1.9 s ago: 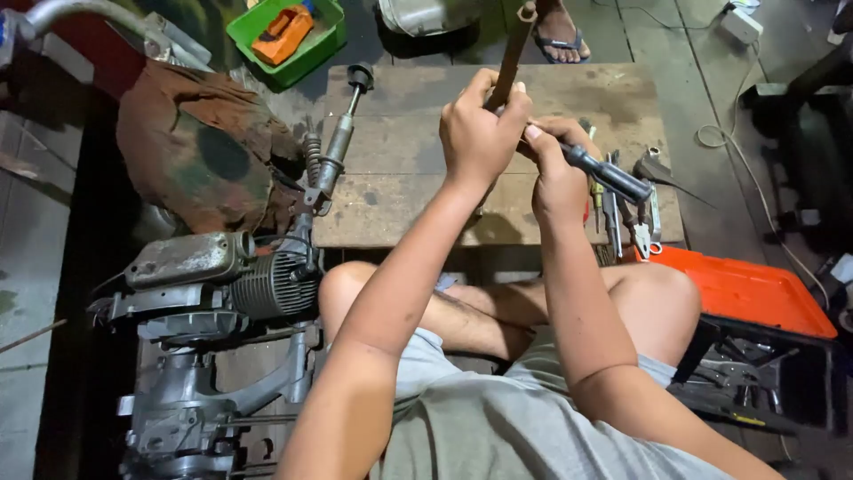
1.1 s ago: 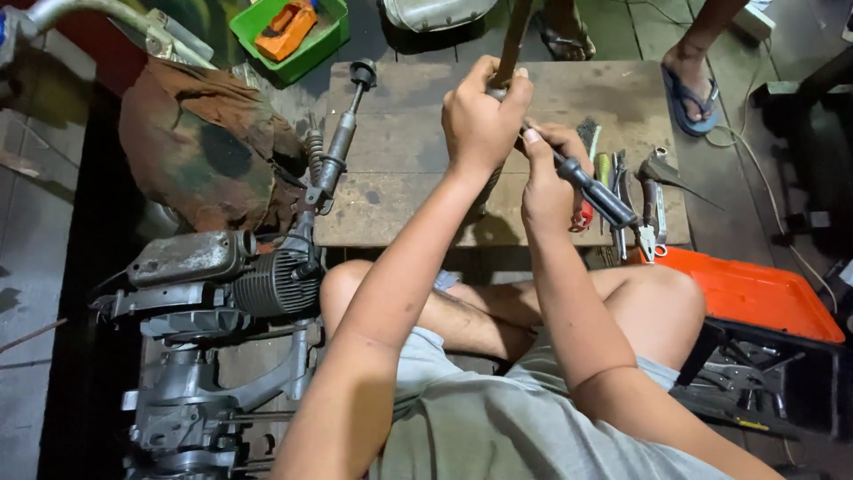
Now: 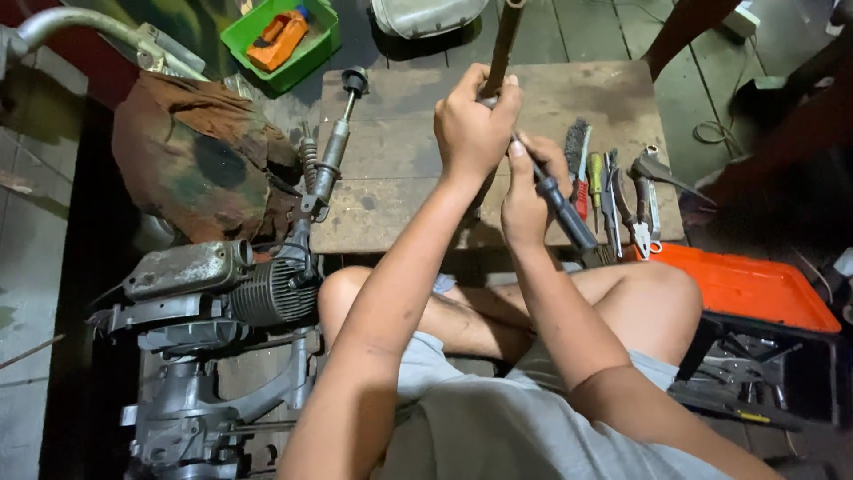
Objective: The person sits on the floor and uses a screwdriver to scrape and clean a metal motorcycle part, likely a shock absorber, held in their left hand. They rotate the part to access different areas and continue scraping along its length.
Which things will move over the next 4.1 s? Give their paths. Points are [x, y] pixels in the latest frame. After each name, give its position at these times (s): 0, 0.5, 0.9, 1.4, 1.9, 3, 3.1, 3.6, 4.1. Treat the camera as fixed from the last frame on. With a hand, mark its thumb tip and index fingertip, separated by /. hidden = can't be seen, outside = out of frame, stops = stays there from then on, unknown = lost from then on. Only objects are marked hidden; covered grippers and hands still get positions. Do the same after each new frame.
left hand: [507, 83]/[504, 90] [508, 82]/[503, 92] [507, 84]/[503, 91] [506, 84]/[501, 90] [502, 83]/[501, 93] [501, 83]/[494, 88] [500, 82]/[492, 90] [500, 82]/[495, 89] [493, 87]/[486, 92]

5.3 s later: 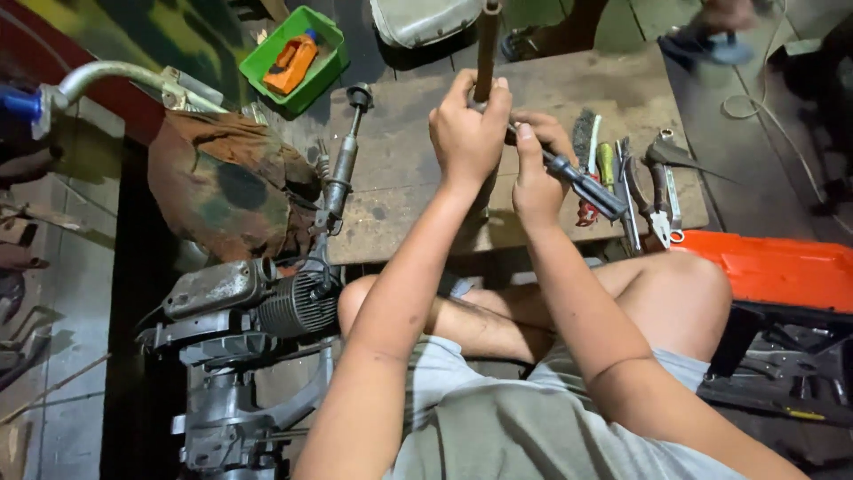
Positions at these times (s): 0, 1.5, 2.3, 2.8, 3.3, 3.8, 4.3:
rusty shock absorber with coil spring: [481, 96] [477, 116] [482, 103] [449, 70] [444, 101] [462, 135] [466, 142]
black-handled screwdriver: [565, 169] [557, 178] [553, 178] [534, 135] [525, 135] [535, 152] [529, 165]
left hand: [498, 86]/[492, 91] [494, 98]/[486, 115] [498, 87]/[490, 97] [466, 55]/[457, 61] [467, 90]/[452, 86] [476, 92]/[468, 89] [479, 84]/[471, 81]
right hand: [523, 132]/[517, 136] [516, 131]/[508, 150] [516, 141]/[514, 136] [494, 111]/[486, 105] [480, 112]/[473, 111] [491, 126]/[488, 121] [486, 133]/[487, 122]

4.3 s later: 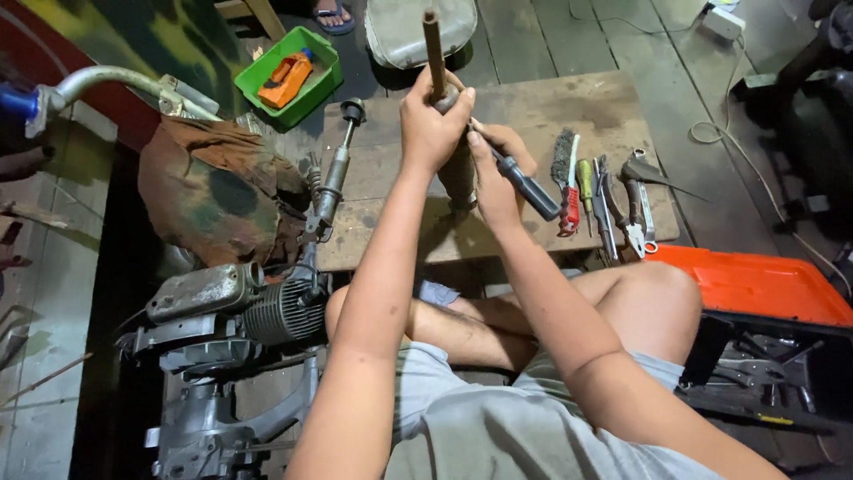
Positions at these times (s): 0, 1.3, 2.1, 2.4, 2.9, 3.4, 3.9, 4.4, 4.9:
rusty shock absorber with coil spring: [454, 149] [465, 107] [464, 108] [464, 105] [473, 103] [463, 96] [454, 95] [456, 94] [462, 96]
left hand: [467, 96]/[459, 92] [486, 97]/[476, 98] [486, 99]/[476, 100] [485, 95]/[475, 96] [492, 92]/[478, 94] [485, 83]/[466, 91] [472, 81]/[458, 82] [471, 78]/[460, 81] [479, 83]/[462, 79]
right hand: [473, 142]/[474, 131] [485, 144]/[496, 143] [486, 148]/[495, 142] [485, 149]/[493, 147] [494, 144]/[501, 140] [489, 141]/[494, 134] [480, 130]/[489, 123] [484, 136]/[491, 135] [488, 134]/[493, 124]

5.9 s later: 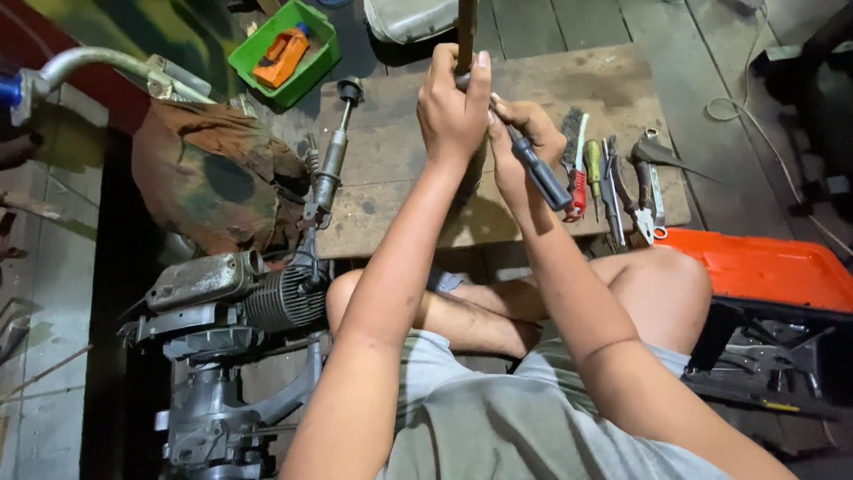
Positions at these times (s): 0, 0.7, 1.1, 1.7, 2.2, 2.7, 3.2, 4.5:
rusty shock absorber with coil spring: [464, 76] [456, 70] [459, 75] [465, 69] [469, 74] [467, 72] [463, 121] [470, 118]
black-handled screwdriver: [526, 152] [515, 149] [529, 153] [532, 151] [540, 142] [543, 140] [537, 112] [530, 142]
left hand: [482, 61]/[466, 61] [474, 57]/[459, 55] [481, 61]/[460, 58] [488, 57]/[465, 57] [491, 61]/[467, 59] [491, 59]/[464, 54] [464, 44]/[464, 46] [479, 36]/[482, 36]
right hand: [491, 121]/[498, 113] [481, 113]/[489, 103] [491, 118]/[497, 115] [492, 115]/[500, 110] [497, 110]/[504, 105] [499, 110]/[506, 109] [488, 96]/[495, 95] [486, 116]/[494, 116]

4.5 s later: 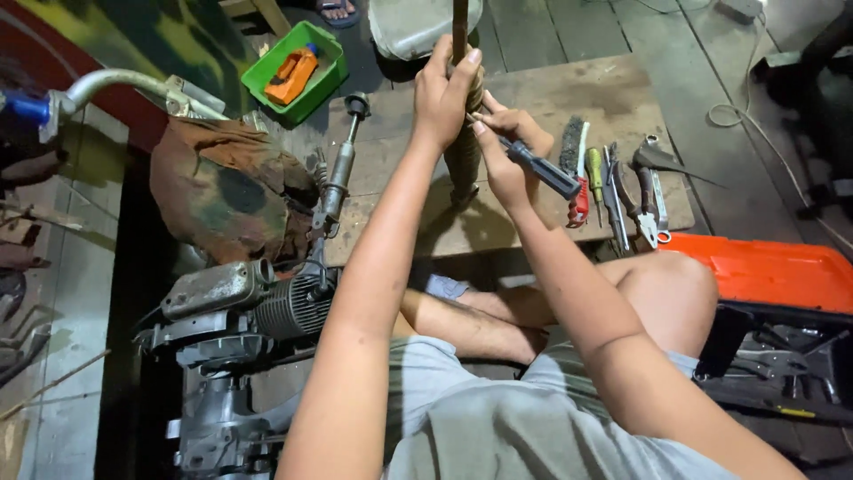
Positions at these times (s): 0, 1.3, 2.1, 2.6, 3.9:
black-handled screwdriver: [524, 155] [539, 143] [524, 162] [522, 164] [529, 167]
left hand: [471, 57]/[474, 56] [495, 52]/[502, 59] [490, 51]/[497, 58] [492, 53]/[496, 63] [487, 59]/[490, 63]
right hand: [480, 131]/[488, 131] [503, 107]/[507, 103] [494, 123]/[502, 119] [495, 125]/[502, 120] [495, 134]/[501, 129]

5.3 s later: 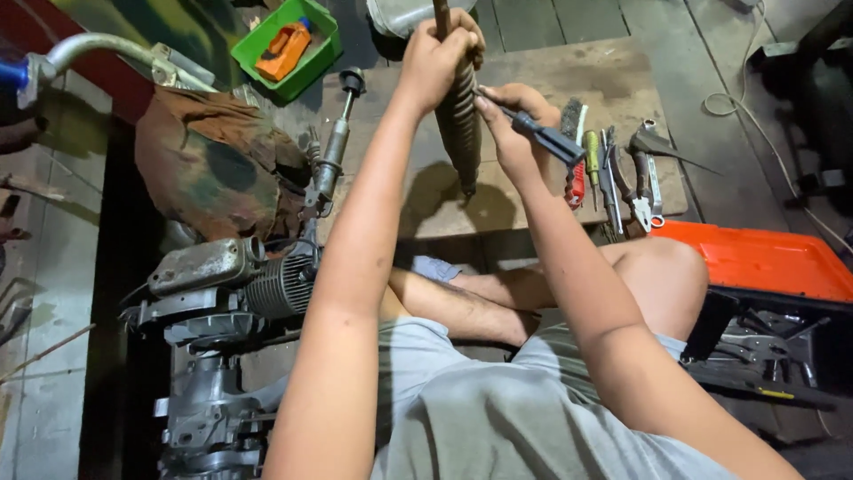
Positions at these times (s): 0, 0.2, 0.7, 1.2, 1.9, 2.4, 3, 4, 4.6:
rusty shock absorber with coil spring: [460, 107] [457, 104] [461, 103] [462, 106] [467, 111] [474, 116] [424, 188] [418, 234] [423, 261]
black-handled screwdriver: [532, 127] [524, 126] [524, 132] [533, 117] [543, 122] [546, 138] [513, 210] [494, 230] [520, 239]
left hand: [468, 38]/[479, 47] [465, 33]/[479, 45] [476, 25]/[485, 41] [478, 33]/[488, 45] [488, 46]/[493, 55] [500, 51]/[503, 61] [446, 163]/[454, 175] [411, 226]/[421, 235] [438, 236]/[447, 243]
right hand: [481, 103]/[487, 98] [478, 102]/[484, 95] [478, 100]/[488, 92] [485, 91]/[492, 80] [505, 108]/[515, 101] [511, 119]/[521, 115] [462, 199]/[474, 195] [450, 220]/[464, 218] [469, 235]/[482, 235]

